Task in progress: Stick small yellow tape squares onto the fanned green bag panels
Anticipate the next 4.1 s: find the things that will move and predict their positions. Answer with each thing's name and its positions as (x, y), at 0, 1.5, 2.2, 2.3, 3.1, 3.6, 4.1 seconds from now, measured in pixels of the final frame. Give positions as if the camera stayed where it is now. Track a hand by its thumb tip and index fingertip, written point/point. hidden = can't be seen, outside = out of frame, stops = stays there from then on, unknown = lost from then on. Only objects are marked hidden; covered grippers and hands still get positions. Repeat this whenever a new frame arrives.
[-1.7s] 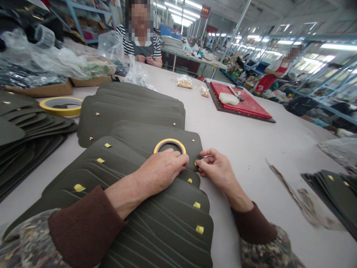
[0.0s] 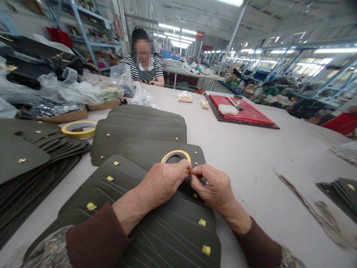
yellow tape roll: (176, 162) (169, 159) (168, 159) (167, 160) (165, 161) (165, 160) (167, 158)
small yellow tape square: (187, 171) (194, 163) (192, 165) (193, 165) (195, 164) stops
left hand: (185, 173)/(188, 169) (182, 173)/(182, 176) (182, 174)/(182, 176) (182, 174)/(181, 175) (181, 173)/(181, 176) (177, 174)/(177, 178) (177, 171)/(178, 175)
right hand: (196, 173)/(190, 177) (196, 163)/(196, 167) (194, 164)/(194, 167) (196, 162)/(196, 161) (203, 155)/(201, 149) (202, 154)/(203, 146) (199, 159)/(199, 152)

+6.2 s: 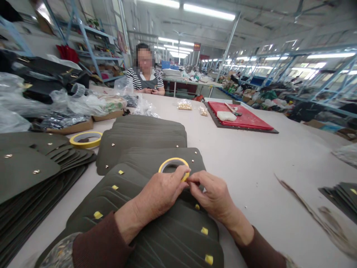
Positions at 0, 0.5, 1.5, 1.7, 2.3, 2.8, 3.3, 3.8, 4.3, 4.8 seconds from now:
yellow tape roll: (174, 170) (172, 177) (175, 172) (175, 172) (178, 171) (178, 177) (174, 173) (170, 170) stops
small yellow tape square: (186, 177) (191, 180) (198, 185) (197, 185) hidden hidden hidden hidden hidden hidden
small yellow tape square: hidden hidden hidden hidden hidden (191, 176) (194, 171) (195, 168) (195, 170) hidden
left hand: (185, 186)/(191, 175) (185, 186)/(185, 189) (187, 187)/(187, 190) (186, 186)/(188, 189) (188, 185)/(191, 187) (189, 185)/(193, 173) (188, 181)/(188, 187) (184, 183)/(183, 185) (183, 184)/(183, 186) (184, 179)/(184, 181)
right hand: (196, 185)/(190, 187) (195, 183)/(192, 191) (200, 185)/(197, 188) (201, 184)/(200, 181) (198, 189)/(197, 196) (197, 185)/(190, 183) (196, 182)/(192, 183) (196, 168)/(195, 170) (196, 168)/(197, 168) (194, 172)/(193, 176)

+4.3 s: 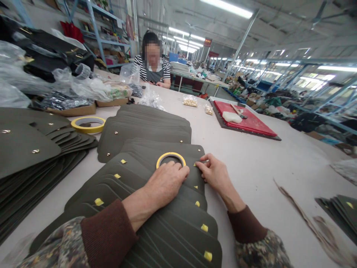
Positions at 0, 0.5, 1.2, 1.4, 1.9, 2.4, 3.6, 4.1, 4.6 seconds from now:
yellow tape roll: (171, 163) (170, 162) (176, 163) (177, 163) (172, 164) (169, 160) (169, 160) (172, 158) (179, 164)
small yellow tape square: (195, 165) hidden hidden hidden hidden (196, 182) stops
small yellow tape square: hidden hidden (189, 165) (190, 168) (198, 169) (205, 171) hidden hidden (203, 183)
left hand: (184, 177)/(183, 179) (185, 172)/(185, 175) (185, 172)/(191, 161) (186, 173)/(190, 165) (187, 170)/(185, 176) (182, 172)/(182, 174) (183, 172)/(184, 174) (183, 171)/(185, 172) (188, 172)/(197, 161)
right hand: (197, 163)/(197, 163) (195, 167)/(193, 170) (195, 173)/(189, 169) (195, 173)/(189, 173) (193, 172)/(191, 175) (207, 169)/(208, 173) (203, 170)/(203, 168) (204, 171)/(201, 175) (205, 169)/(201, 167)

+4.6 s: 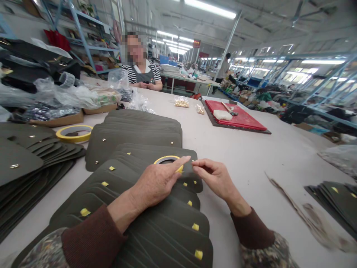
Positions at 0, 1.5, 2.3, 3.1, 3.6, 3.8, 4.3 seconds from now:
yellow tape roll: (168, 165) (164, 162) (164, 161) (163, 162) (165, 160) (164, 159) (164, 157)
small yellow tape square: hidden (193, 160) hidden hidden hidden (193, 162) (192, 173)
left hand: (178, 173)/(187, 161) (176, 174)/(177, 177) (176, 174)/(176, 177) (176, 173)/(176, 176) (177, 171)/(178, 175) (177, 170)/(178, 174) (176, 167)/(177, 170)
right hand: (195, 168)/(191, 167) (194, 161)/(195, 163) (191, 161)/(192, 164) (192, 161)/(192, 159) unknown

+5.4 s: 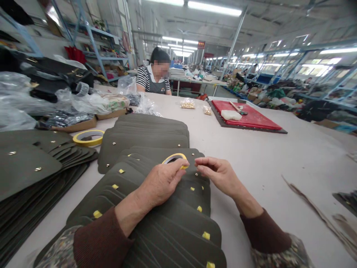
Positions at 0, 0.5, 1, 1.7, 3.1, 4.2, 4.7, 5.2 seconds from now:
yellow tape roll: (175, 163) (169, 167) (168, 166) (168, 162) (170, 162) (168, 162) (165, 162) (165, 161)
small yellow tape square: hidden (182, 167) (188, 170) (195, 175) (193, 178) stops
left hand: (181, 171)/(187, 167) (180, 176)/(185, 164) (181, 170)/(182, 175) (179, 174)/(180, 177) (181, 171)/(187, 160) (178, 167)/(179, 171) (176, 174)/(178, 177) (176, 173)/(177, 177)
right hand: (197, 166)/(193, 162) (189, 173)/(183, 171) (188, 172)/(186, 174) (196, 174)/(196, 177) (192, 168)/(187, 164) (189, 157)/(190, 159) (189, 157)/(190, 161) (192, 157)/(192, 161)

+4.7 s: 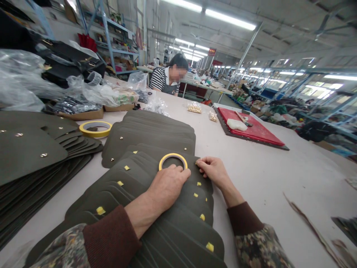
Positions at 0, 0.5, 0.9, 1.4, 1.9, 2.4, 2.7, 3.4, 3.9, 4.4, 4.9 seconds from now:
small yellow tape square: hidden hidden hidden hidden hidden hidden hidden (190, 166) (200, 170) (208, 175) (203, 180)
left hand: (184, 178)/(184, 181) (184, 177)/(184, 181) (185, 179)/(184, 182) (187, 175)/(186, 180) (187, 179)/(186, 183) (191, 176)/(188, 181) (187, 172)/(186, 177) (186, 175)/(193, 160) (185, 171)/(185, 173) (186, 176)/(186, 178) (184, 178)/(185, 181)
right hand: (197, 162)/(197, 166) (199, 162)/(199, 167) (206, 158)/(203, 158) (203, 161)/(203, 162) (204, 159)/(203, 161) (202, 162)/(199, 157) (204, 179)/(203, 182) (197, 177)/(191, 172) (194, 174)/(189, 175) (206, 175)/(206, 177) (205, 180)/(203, 182)

